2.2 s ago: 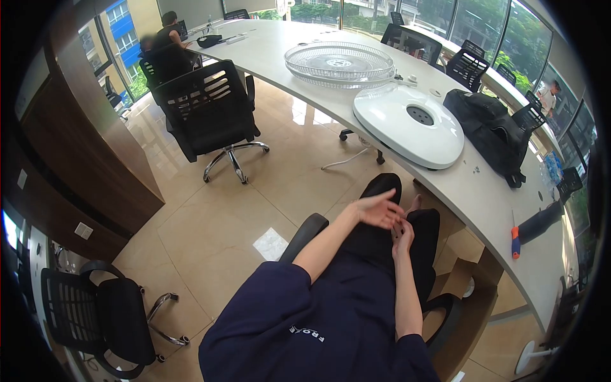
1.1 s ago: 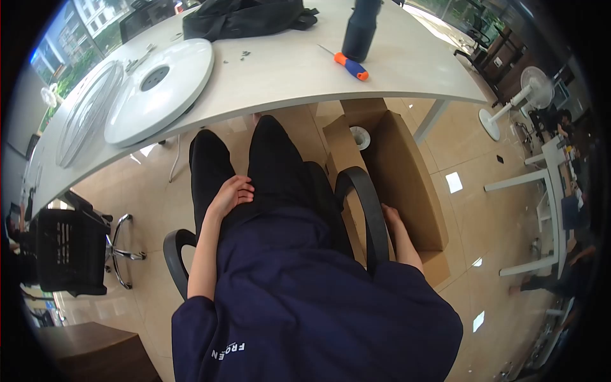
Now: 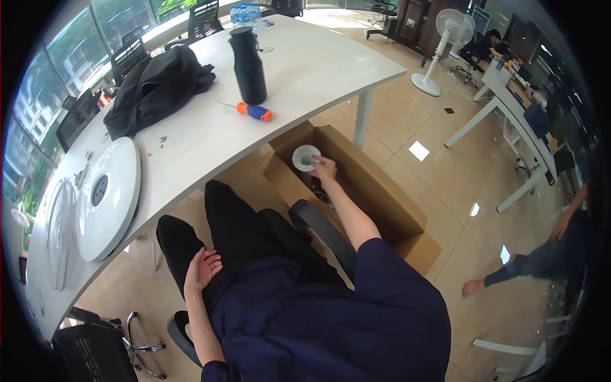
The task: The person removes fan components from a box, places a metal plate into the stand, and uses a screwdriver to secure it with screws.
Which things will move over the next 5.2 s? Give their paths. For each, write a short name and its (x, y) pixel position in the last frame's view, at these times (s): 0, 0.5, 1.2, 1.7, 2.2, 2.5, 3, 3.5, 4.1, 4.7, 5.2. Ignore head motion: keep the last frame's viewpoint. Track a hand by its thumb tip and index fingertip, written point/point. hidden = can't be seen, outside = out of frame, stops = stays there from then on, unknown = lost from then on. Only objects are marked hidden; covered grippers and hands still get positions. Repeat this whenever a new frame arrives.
white plastic fan stand column: (306, 159) (323, 160) (240, 272) (208, 292) (208, 296) (207, 283) (203, 340) (168, 322) (98, 256) (106, 267) (112, 276)
left hand: (205, 249)/(214, 251) (209, 253)/(221, 253) (242, 276)/(220, 252) (231, 276)/(215, 265) (215, 287)/(196, 277) (218, 288)/(202, 272) (216, 323)/(201, 284) (182, 325)/(174, 278) (122, 268)/(136, 243) (126, 286)/(128, 251) (131, 290)/(135, 258)
right hand: (312, 164)/(313, 155) (350, 151)/(346, 144) (260, 239)/(258, 236) (244, 358)/(163, 269) (249, 354)/(181, 238) (240, 338)/(168, 249) (249, 361)/(165, 307) (210, 343)/(140, 296) (127, 285)/(97, 232) (70, 204)/(66, 193) (79, 183)/(84, 177)

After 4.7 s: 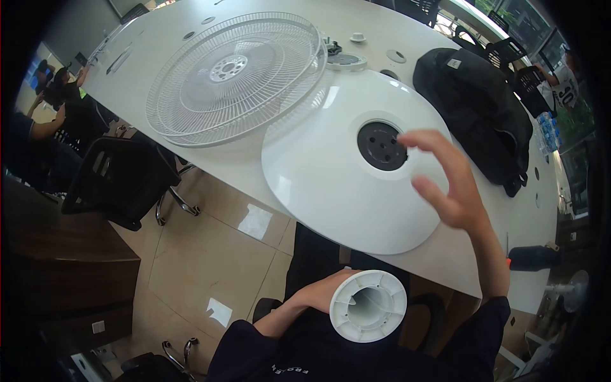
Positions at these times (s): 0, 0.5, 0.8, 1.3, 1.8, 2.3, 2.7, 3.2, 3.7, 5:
white plastic fan stand column: (368, 306) (355, 294) (350, 295) (346, 297) (345, 301) (351, 287) (386, 276) (397, 275) stops
round metal plate with holes: hidden hidden hidden (343, 45) (406, 48) (433, 155) (444, 195) (429, 226) (414, 237) (401, 277)
left hand: (356, 322)/(382, 283) (345, 315)/(365, 275) (341, 318)/(361, 277) (334, 318)/(356, 272) (335, 325)/(355, 290) (342, 331)/(351, 250) (384, 297)/(373, 231) (398, 290)/(381, 231) (398, 298)/(377, 231) (398, 326)/(382, 255)
right hand: (412, 189)/(406, 142) (335, 60)/(344, 60) (334, 59)/(349, 55) (337, 52)/(353, 41) (413, 34)/(394, 43) (439, 154)/(421, 130) (451, 189)/(445, 166) (445, 214)/(429, 196) (434, 231)/(420, 213) (418, 269)/(415, 254)

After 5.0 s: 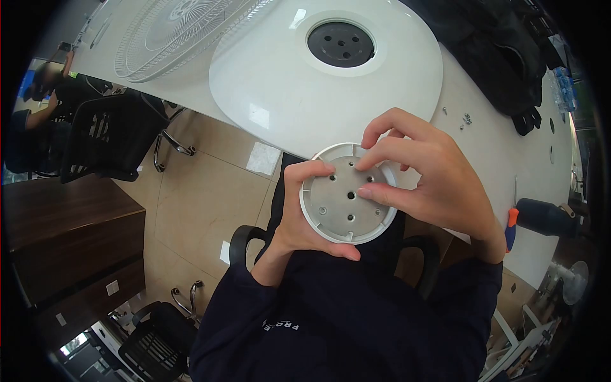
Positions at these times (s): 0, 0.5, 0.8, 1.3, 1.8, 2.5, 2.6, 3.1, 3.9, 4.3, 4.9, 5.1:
white plastic fan stand column: (348, 194) (352, 203) (350, 201) (359, 204) (330, 264) (297, 357) (302, 357) (297, 369) (294, 372) (300, 367) stops
round metal plate with holes: (350, 196) (353, 203) (348, 200) (356, 205) (331, 264) (299, 357) (303, 358) (298, 369) (295, 373) (301, 368) stops
small silver screw: (445, 111) (445, 111) (446, 109) (448, 106) (433, 191) (293, 363) (295, 369) (294, 373) (289, 379) (295, 381) (300, 380) (302, 376)
left hand: (353, 268)/(322, 163) (336, 222)/(334, 174) (335, 220)/(334, 180) (342, 220)/(333, 170) (313, 288)/(337, 204) (283, 366)/(301, 335) (286, 365)/(305, 337) (284, 378)/(303, 350) (282, 377)/(298, 360) (286, 372)/(305, 352) (285, 373)/(308, 352) unknown
right hand: (376, 188)/(367, 162) (367, 195)/(354, 159) (437, 136)/(433, 109) (450, 111)/(451, 107) (440, 192)/(440, 182) (307, 364)/(302, 362) (305, 368)/(300, 367) (307, 371)/(305, 373) (299, 377)/(302, 380) (305, 380)/(296, 380) (308, 378)/(303, 380) (309, 374)/(305, 376)

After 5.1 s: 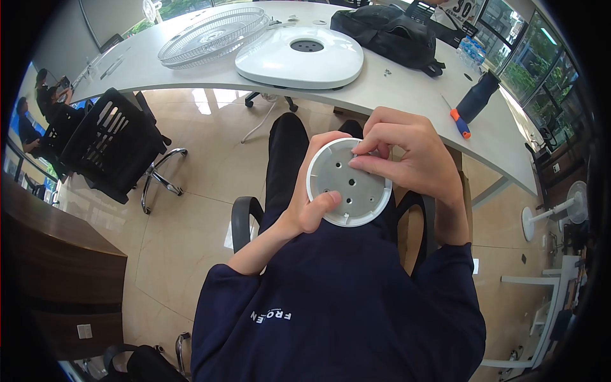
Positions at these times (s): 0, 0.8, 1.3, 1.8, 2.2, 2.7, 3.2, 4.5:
white plastic fan stand column: (349, 182) (349, 183) (350, 182) (349, 183) (352, 184) (336, 154) (335, 89) (333, 68)
round metal plate with holes: (351, 182) (351, 182) (352, 182) (351, 183) (353, 183) (336, 153) (334, 88) (333, 68)
small silver screw: (354, 157) (354, 156) (358, 154) (358, 155) (358, 156) (333, 127) (333, 76) (331, 62)
right hand: (361, 164)/(357, 148) (362, 164)/(360, 150) (360, 162)/(359, 149) (359, 165)/(359, 148) (362, 164)/(367, 146) (399, 87)/(398, 84) (392, 76)/(391, 73) (402, 68)/(400, 70)

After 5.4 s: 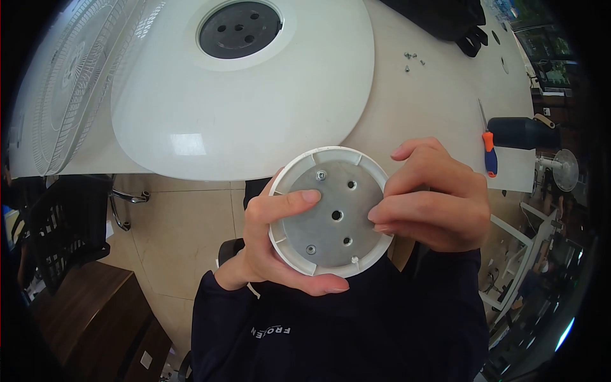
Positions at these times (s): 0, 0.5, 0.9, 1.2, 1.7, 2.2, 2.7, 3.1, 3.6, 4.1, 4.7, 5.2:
white plastic fan stand column: (332, 213) (335, 216) (333, 214) (335, 213) (334, 212) (334, 212) (330, 209) (335, 212) (325, 197) stops
round metal plate with holes: (336, 216) (341, 217) (338, 216) (340, 214) (337, 213) (337, 212) (334, 209) (336, 212) (323, 197) (323, 198) (327, 195) (300, 197)
small silver screw: (321, 176) (327, 178) (323, 175) (324, 175) (322, 174) (322, 172) (318, 169) (321, 171) (310, 157) (310, 157) (316, 155) (318, 152)
small silver screw: (374, 222) (379, 224) (380, 224) (380, 221) (378, 221) (380, 219) (372, 220) (377, 218) (362, 205) (361, 208) hidden hidden
small silver screw: (407, 69) (407, 69) (407, 69) (407, 69) (407, 69) (407, 69) (407, 69) (407, 69) (407, 69) (404, 66) (348, 244) (298, 228)
left hand: (342, 291)/(312, 198) (343, 293)/(318, 200) (342, 291)/(316, 197) (341, 293)/(316, 197) (340, 291)/(312, 195) (340, 288)/(310, 195) (338, 287)/(305, 191) (339, 290)/(307, 192) (321, 282)/(283, 173) (316, 280)/(279, 169) (325, 276)/(294, 173) (325, 269)/(299, 170)
right hand: (379, 227)/(384, 214) (378, 243)/(385, 216) (386, 241)/(381, 218) (387, 234)/(383, 214) (380, 234)/(377, 214) (384, 235)/(382, 219) (376, 238)/(380, 216) (411, 174)/(412, 131) (434, 62)/(430, 54) (410, 72)/(410, 64) (373, 243)/(374, 235) (333, 232)/(335, 233)

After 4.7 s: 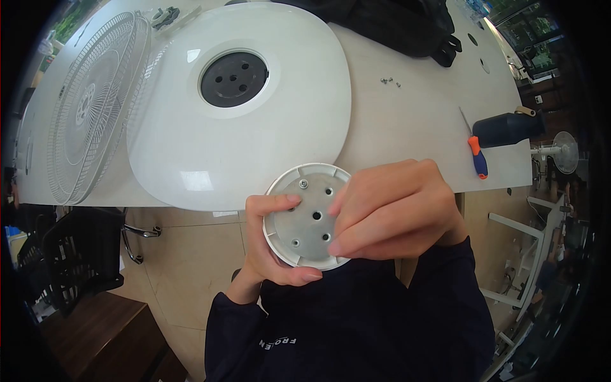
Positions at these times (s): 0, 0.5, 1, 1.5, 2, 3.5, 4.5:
round metal plate with holes: (316, 216) (295, 219) (291, 220) (290, 217) (290, 218) (289, 216) (321, 212)
small silver screw: (330, 250) (288, 245) (287, 249) (291, 246) (287, 249) (285, 246) (299, 239)
right hand: (351, 248)/(347, 240) (320, 243)/(320, 243) (309, 249)/(303, 241) (310, 251)/(299, 244) (306, 251)/(298, 238) (308, 254)/(306, 243) (354, 211)/(362, 194)

